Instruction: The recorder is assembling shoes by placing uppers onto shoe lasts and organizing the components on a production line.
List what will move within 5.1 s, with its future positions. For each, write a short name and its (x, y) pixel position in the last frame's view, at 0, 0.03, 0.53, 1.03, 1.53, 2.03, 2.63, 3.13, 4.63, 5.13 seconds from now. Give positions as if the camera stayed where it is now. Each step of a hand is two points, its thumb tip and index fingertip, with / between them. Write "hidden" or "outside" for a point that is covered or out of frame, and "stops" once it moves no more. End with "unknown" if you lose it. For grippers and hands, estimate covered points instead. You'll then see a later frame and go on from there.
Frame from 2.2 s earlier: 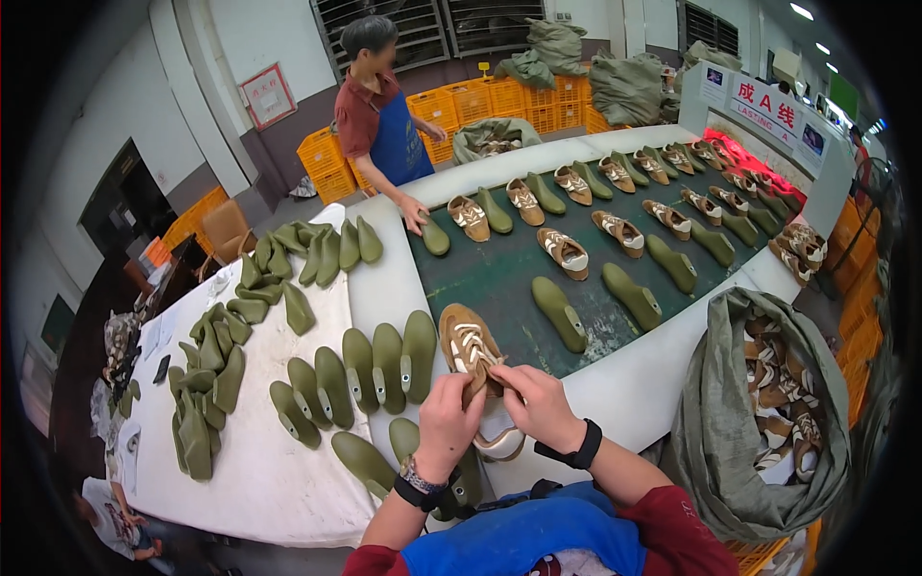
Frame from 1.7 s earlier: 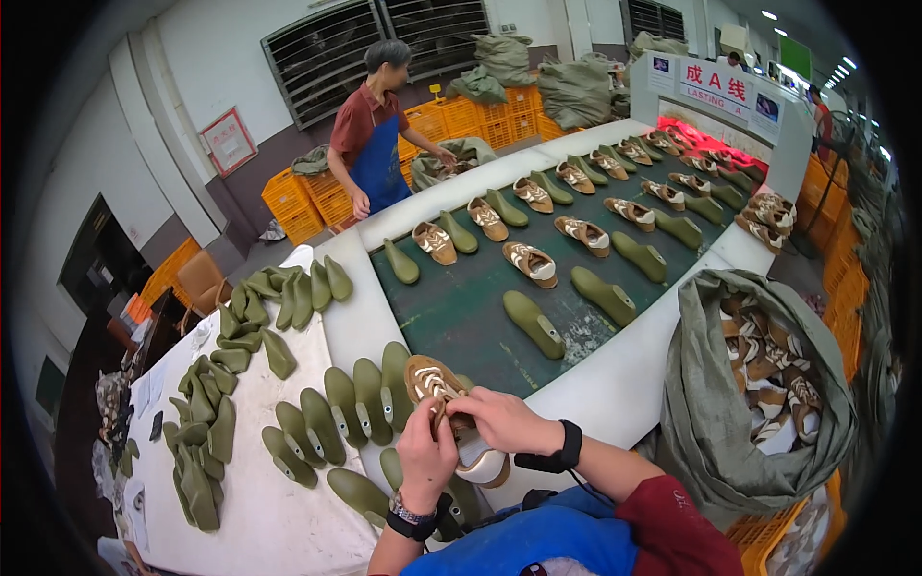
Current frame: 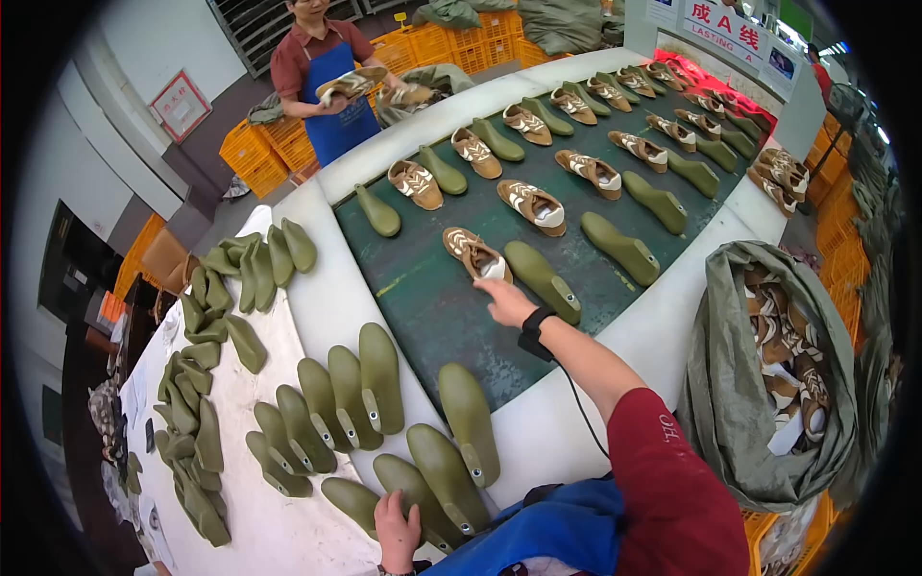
green shoe last: (468, 420) (468, 420) (464, 381) (475, 334) (496, 344) stops
brown and white shoe upper: hidden hidden hidden hidden (785, 428) (776, 420) (673, 444) (464, 427) (464, 440) (483, 448)
left hand: (413, 508)/(397, 492) (415, 509)/(399, 494) (438, 507)/(421, 494) (435, 501)/(425, 494) (422, 496)/(412, 486) (423, 500)/(411, 486) (564, 516)/(566, 463) (486, 487)/(434, 438) (448, 487)/(439, 477) (461, 484)/(473, 472)
right hand: (492, 306)/(476, 292) (489, 311)/(473, 298) (465, 420)/(463, 410) (492, 368)/(482, 340) (785, 438)/(787, 430) (771, 427)/(767, 434) (672, 444)/(708, 420) (518, 478)/(508, 452) (496, 486)/(474, 484) (510, 487)/(488, 481)

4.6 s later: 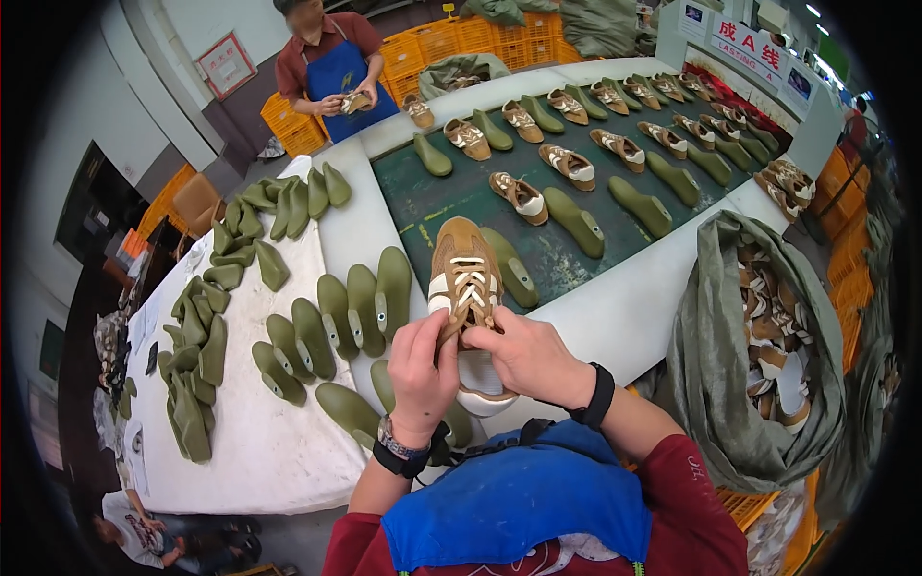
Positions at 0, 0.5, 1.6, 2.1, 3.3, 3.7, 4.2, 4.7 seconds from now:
brown and white shoe upper: (470, 302) (483, 326) (437, 304) (449, 218) (477, 216) stops
green shoe last: (455, 418) (455, 418) (455, 418) (455, 418) (464, 345) (445, 287) (479, 285) (479, 285)
left hand: (450, 336)/(445, 315) (460, 358)/(472, 345) (446, 351)/(432, 319) (450, 419)/(431, 396) (440, 415)/(434, 408) (436, 409)/(432, 402) (421, 413)/(422, 407) (419, 399)/(419, 396)
right hand: (492, 352)/(473, 339) (504, 362)/(485, 344) (493, 356)/(490, 341) (465, 246)/(472, 237) (493, 388)/(479, 367) (447, 313)/(446, 286) (521, 312)/(517, 281) (789, 415)/(801, 418)

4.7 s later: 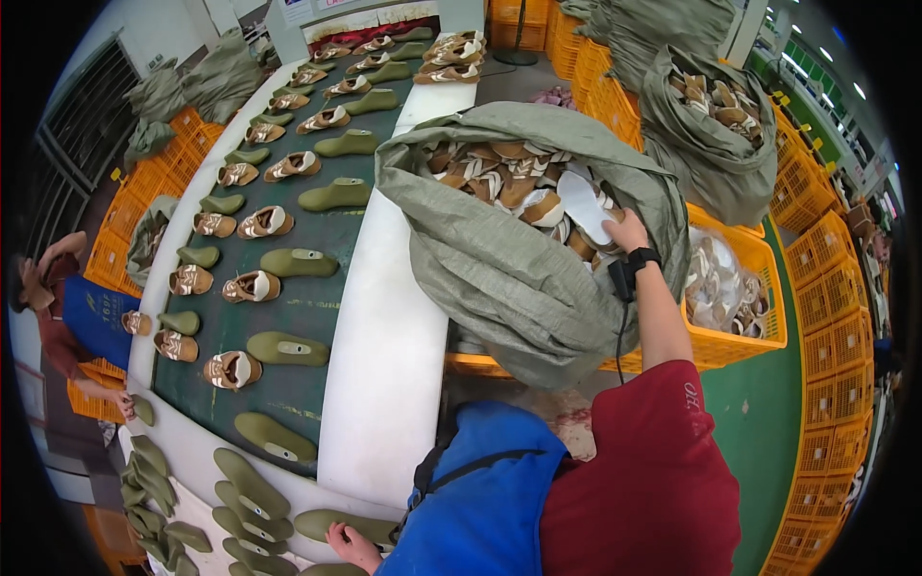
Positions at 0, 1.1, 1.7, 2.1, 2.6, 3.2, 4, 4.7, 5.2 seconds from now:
brown and white shoe upper: (586, 206) (278, 527) (277, 505) (276, 511) (283, 527) (278, 536) (277, 549) (265, 536) (279, 539)
left hand: (345, 529)/(343, 526) (314, 524)/(293, 508) (294, 534)/(283, 524) (300, 538)/(284, 528) (306, 533)/(291, 525) (323, 521)/(312, 513) (337, 526)/(341, 528) (283, 507)/(262, 499) (305, 509)/(283, 505)
right hand: (609, 222)/(625, 209) (321, 506)/(280, 504) (323, 533)/(290, 526) (319, 535)/(294, 530) (334, 510)/(309, 519) (318, 504)/(296, 502) (308, 469)/(289, 455) (297, 493)/(275, 480) (355, 525)/(325, 515)

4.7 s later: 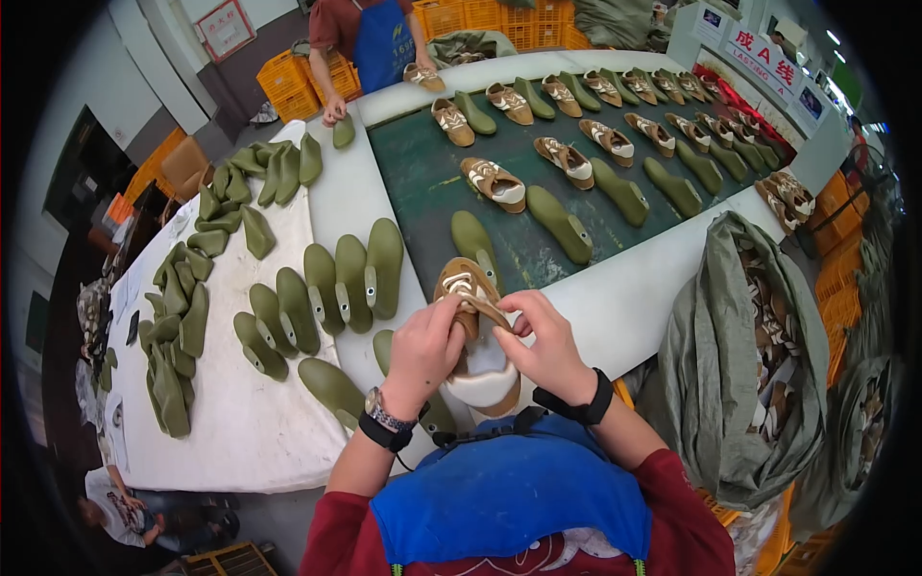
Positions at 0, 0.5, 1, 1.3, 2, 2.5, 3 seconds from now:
green shoe last: (475, 249) (475, 249) (475, 249) (481, 245) (455, 218) (462, 240) (469, 240)
brown and white shoe upper: (477, 331) (466, 344) (430, 231) (419, 180) stops
left hand: (458, 322)/(458, 298) (456, 342)/(444, 318) (434, 403)/(423, 388) (428, 402)/(422, 389) unknown
right hand: (500, 330)/(502, 303) (481, 398)/(473, 365) (437, 262)/(436, 244) (473, 254)/(474, 233) (465, 237)/(461, 216) (476, 262)/(470, 242) (419, 239)/(415, 228)

